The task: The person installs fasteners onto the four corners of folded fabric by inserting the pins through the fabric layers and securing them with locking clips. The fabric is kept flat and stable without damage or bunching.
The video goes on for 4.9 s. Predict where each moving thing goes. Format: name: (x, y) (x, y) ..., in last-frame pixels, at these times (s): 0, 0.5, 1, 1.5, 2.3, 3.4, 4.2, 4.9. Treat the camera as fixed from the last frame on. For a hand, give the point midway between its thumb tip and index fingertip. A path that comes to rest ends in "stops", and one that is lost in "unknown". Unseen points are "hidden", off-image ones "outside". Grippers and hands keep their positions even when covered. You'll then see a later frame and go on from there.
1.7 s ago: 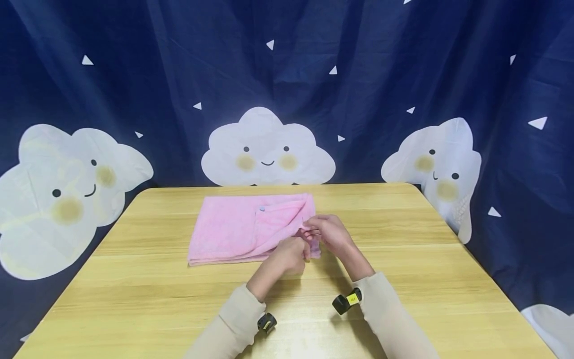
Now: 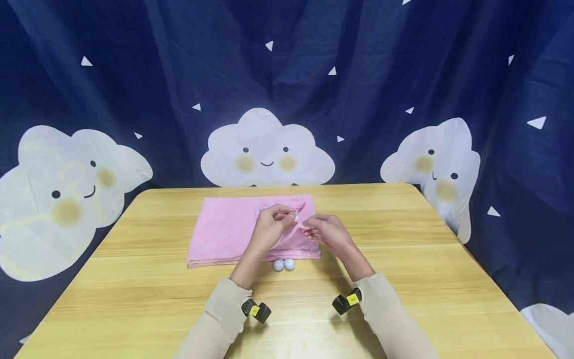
light blue round fastener cap: (295, 216) (296, 215) (297, 216) (299, 216) (302, 222) (301, 221) (282, 210) (267, 201)
left hand: (293, 215) (294, 213) (297, 215) (296, 215) (298, 220) (296, 232) unknown

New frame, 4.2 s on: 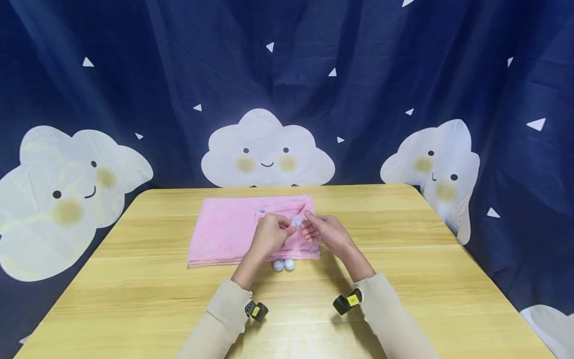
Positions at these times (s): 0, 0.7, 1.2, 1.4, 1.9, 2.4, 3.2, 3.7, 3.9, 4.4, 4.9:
light blue round fastener cap: (282, 210) (268, 201) (263, 203) stops
right hand: (301, 221) (302, 221) (302, 222) (302, 222) (301, 222) (302, 222) (301, 223) (301, 222) (301, 223) (298, 227) (306, 232)

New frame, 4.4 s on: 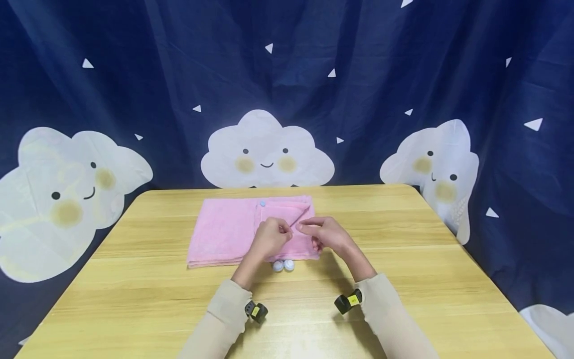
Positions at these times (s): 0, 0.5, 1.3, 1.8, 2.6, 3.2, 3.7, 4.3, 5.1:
right hand: (298, 228) (306, 233) (304, 228) (321, 219) (349, 245) (348, 235) (337, 219) (330, 224) (304, 231)

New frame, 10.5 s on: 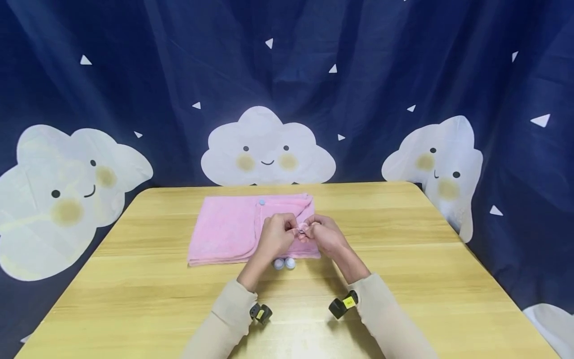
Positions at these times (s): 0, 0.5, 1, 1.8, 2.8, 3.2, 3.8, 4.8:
light blue round fastener cap: (290, 263) (290, 263) (290, 263) (290, 263) hidden hidden hidden (295, 224)
left hand: (294, 232) (294, 225) (295, 223) (296, 230) (290, 265) (286, 266) (289, 262) (297, 226)

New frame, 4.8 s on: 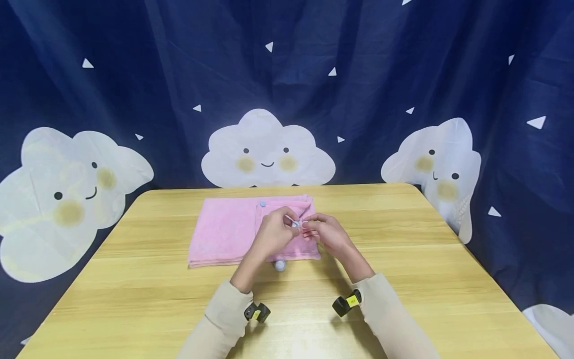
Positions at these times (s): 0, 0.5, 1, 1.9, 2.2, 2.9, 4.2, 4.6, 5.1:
light blue round fastener cap: (295, 225) (293, 219) (293, 217) (294, 213) (295, 214) (298, 215) (304, 226) stops
left hand: (297, 227) (293, 220) (290, 218) (294, 214) (294, 213) (296, 217) (300, 223) (299, 227) (297, 229)

